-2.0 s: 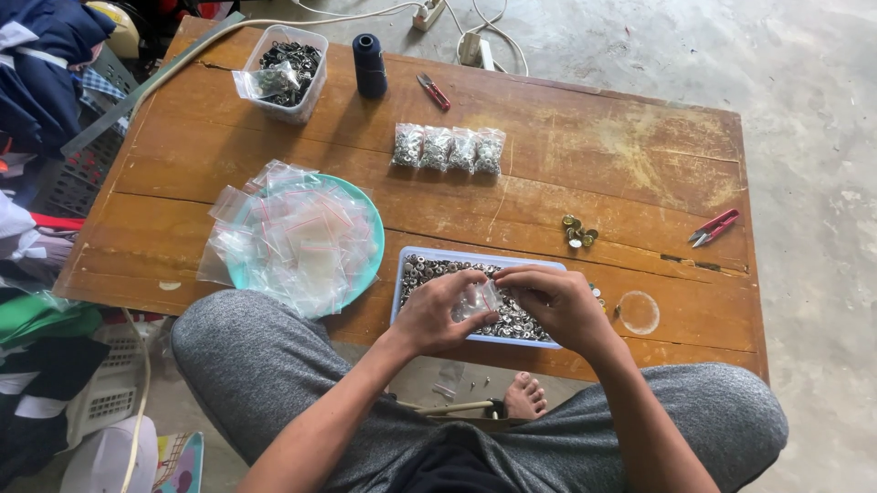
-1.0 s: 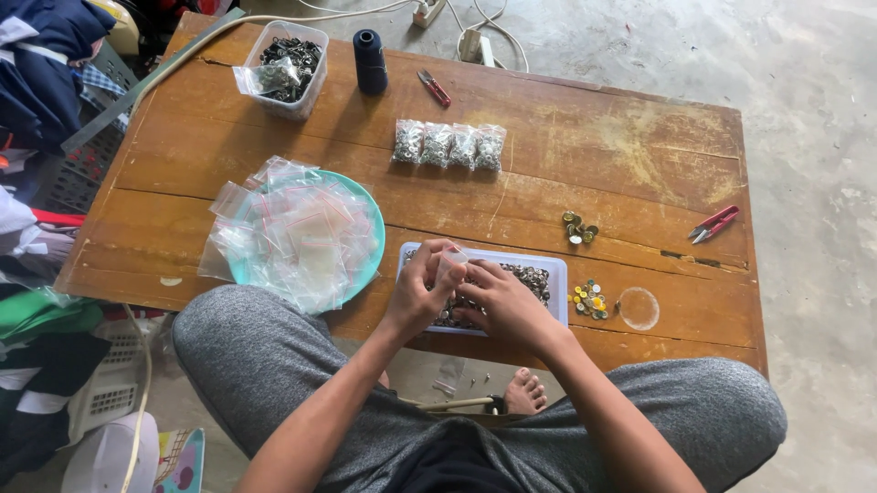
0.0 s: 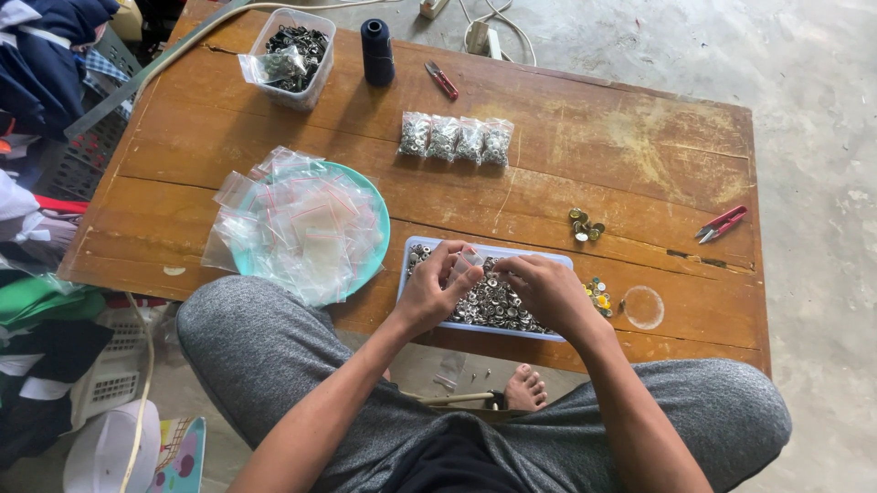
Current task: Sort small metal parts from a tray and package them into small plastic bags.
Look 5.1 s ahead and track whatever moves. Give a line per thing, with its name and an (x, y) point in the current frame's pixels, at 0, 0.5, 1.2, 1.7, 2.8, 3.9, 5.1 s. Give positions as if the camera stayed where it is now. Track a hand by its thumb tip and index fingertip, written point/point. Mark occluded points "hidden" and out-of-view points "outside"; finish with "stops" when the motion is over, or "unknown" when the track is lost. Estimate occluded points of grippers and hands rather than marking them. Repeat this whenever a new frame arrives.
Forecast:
small clear zip bag: (463, 268) (460, 265) (465, 269) (470, 275) (476, 289) (463, 273) (467, 277)
left hand: (483, 270)/(475, 253) (478, 267)/(472, 251) (483, 273)/(476, 253) (491, 284)/(483, 263) (499, 309)/(492, 271) (484, 279)/(473, 252) (489, 286)/(480, 263)
right hand: (505, 279)/(497, 271) (486, 282)/(479, 279) (492, 291)/(485, 281) (508, 279)/(504, 269) (506, 283)/(506, 266) (492, 296)/(488, 288) (503, 284)/(495, 276)

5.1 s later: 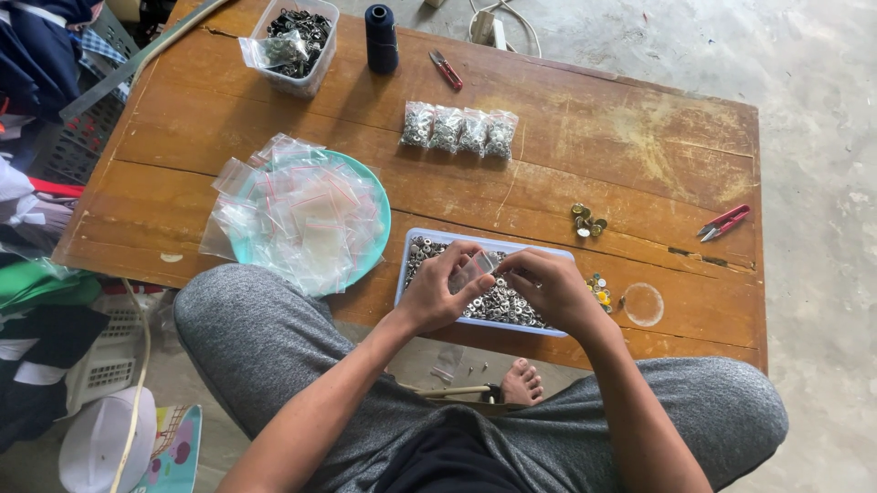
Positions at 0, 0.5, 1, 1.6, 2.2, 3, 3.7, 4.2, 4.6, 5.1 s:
left hand: (494, 281)/(485, 258) (502, 300)/(490, 268) (502, 302)/(490, 269) (501, 302)/(490, 270) (499, 289)/(491, 263) (499, 291)/(490, 264) (498, 290)/(490, 263) (499, 292)/(491, 264) (498, 291)/(490, 264) (500, 299)/(492, 267)
right hand: (508, 279)/(500, 271) (513, 281)/(505, 265) (514, 279)/(504, 264) (511, 278)/(505, 264) (498, 296)/(492, 292) (507, 282)/(503, 278) (512, 282)/(501, 276) (509, 283)/(501, 275) (511, 270)/(504, 260) (525, 269)/(513, 256)

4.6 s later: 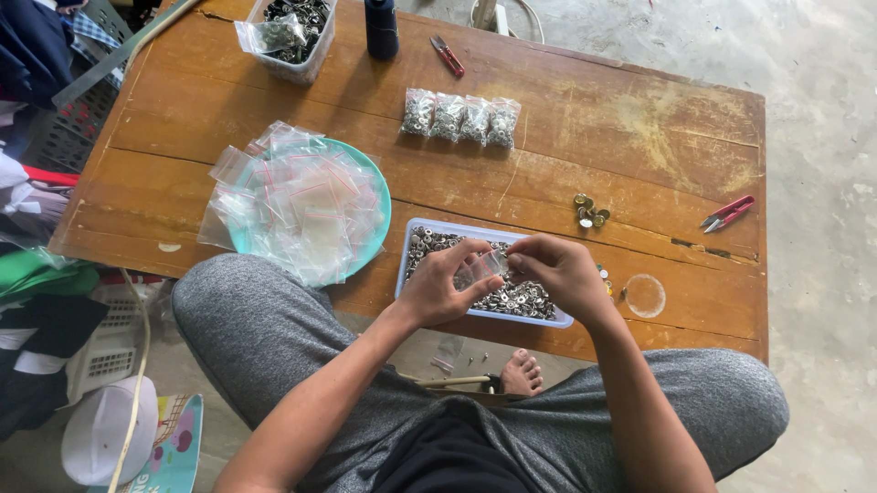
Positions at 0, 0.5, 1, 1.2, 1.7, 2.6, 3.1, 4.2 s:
small clear zip bag: (481, 268) (478, 274) (479, 275) (480, 274) (478, 277) (447, 241) stops
left hand: (500, 282)/(492, 255) (502, 290)/(494, 258) (503, 292)/(493, 258) (502, 291)/(492, 259) (503, 291)/(493, 261) (462, 238)/(457, 223) (465, 240)/(459, 228) (459, 237)/(451, 221)
right hand: (513, 261)/(506, 251) (528, 260)/(515, 247) (512, 275)/(501, 258) (512, 275)/(502, 259) (512, 270)/(499, 262) (447, 300)/(445, 265) (483, 266)/(475, 254) (463, 281)/(458, 282)

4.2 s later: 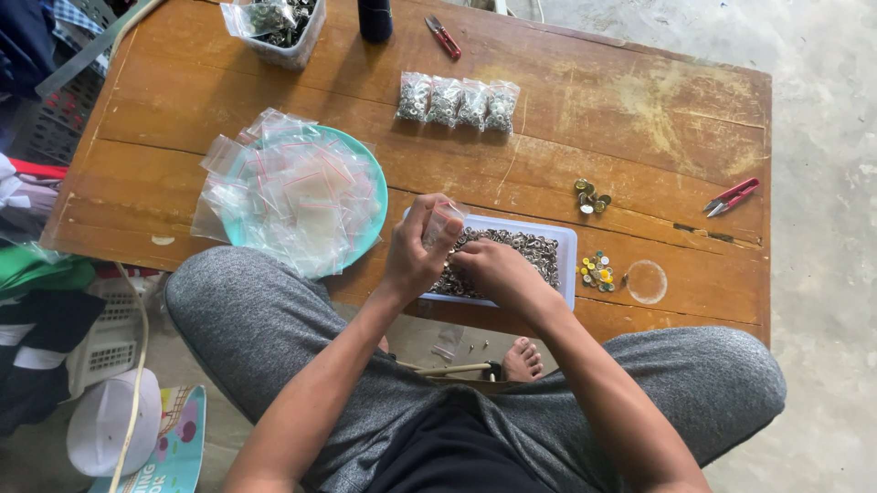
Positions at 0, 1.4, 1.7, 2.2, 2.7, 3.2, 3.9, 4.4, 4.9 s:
small clear zip bag: (441, 223) (495, 254) (493, 254) (486, 260) (484, 256) (488, 249) (496, 274) (489, 258) (487, 240)
left hand: (459, 222)/(451, 206) (517, 268)/(504, 238) (514, 266)/(500, 241) (506, 270)/(495, 246) (502, 264)/(495, 240) (508, 262)/(498, 232) (516, 286)/(498, 269) (508, 268)/(494, 243) (508, 251)/(495, 224)
right hand: (463, 268)/(459, 269) (521, 252)/(512, 235) (530, 237)/(516, 225) (517, 248)/(498, 234) (511, 243)/(499, 235) (517, 232)/(516, 214) (513, 258)/(498, 251) (513, 241)/(503, 236) (516, 230)/(506, 220)

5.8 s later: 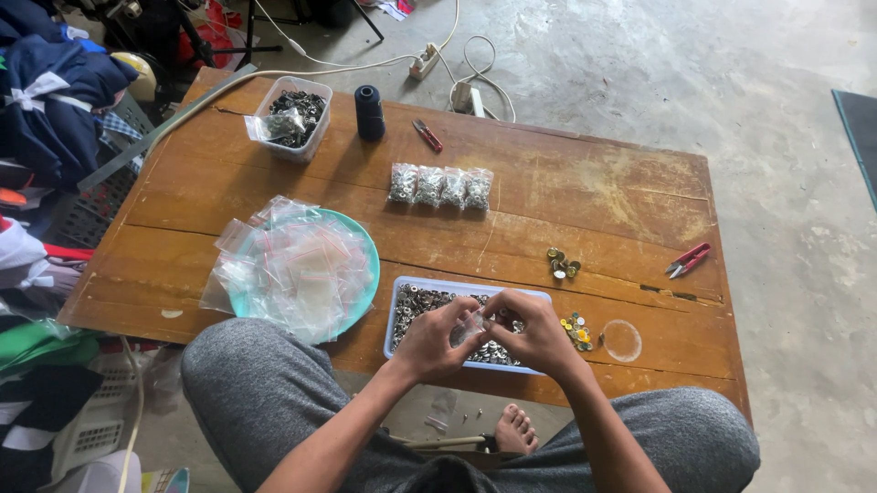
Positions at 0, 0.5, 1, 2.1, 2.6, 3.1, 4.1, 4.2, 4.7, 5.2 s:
left hand: (489, 337)/(479, 312) (488, 334)/(480, 311) (490, 332)/(477, 309) (477, 311)/(462, 296) (479, 314)/(464, 298) (479, 316)/(465, 300) (484, 335)/(475, 309) stops
right hand: (487, 325)/(484, 317) (485, 322)/(489, 318) (498, 307)/(490, 305) (475, 331)/(472, 326) (489, 311)/(481, 305) (490, 308)/(478, 296) (495, 314)/(482, 303) (498, 312)/(483, 303) (497, 317)/(488, 307) (493, 330)/(495, 319)

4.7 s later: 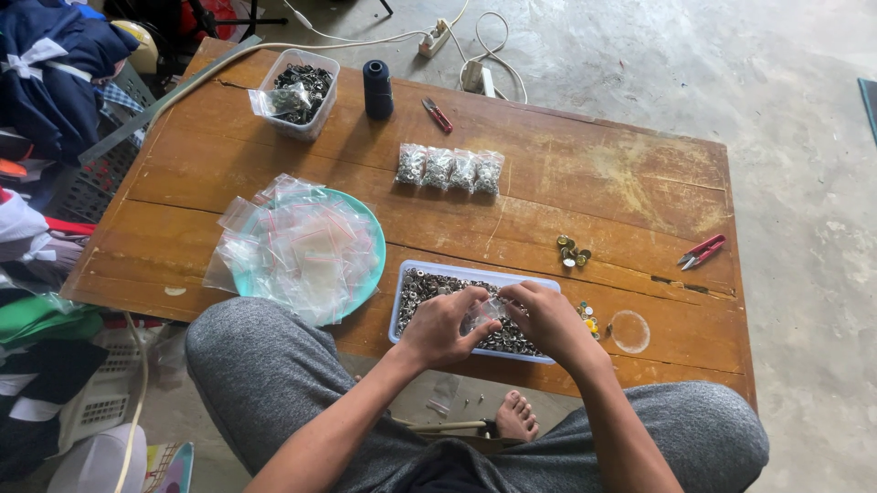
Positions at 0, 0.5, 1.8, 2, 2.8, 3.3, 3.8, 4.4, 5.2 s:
left hand: (496, 326)/(487, 301) (494, 326)/(487, 302) (497, 325)/(489, 299) (497, 323)/(486, 297) (498, 326)/(486, 298) (494, 327)/(487, 298) (493, 329)/(492, 309) (493, 321)/(491, 319) (495, 318)/(496, 313)

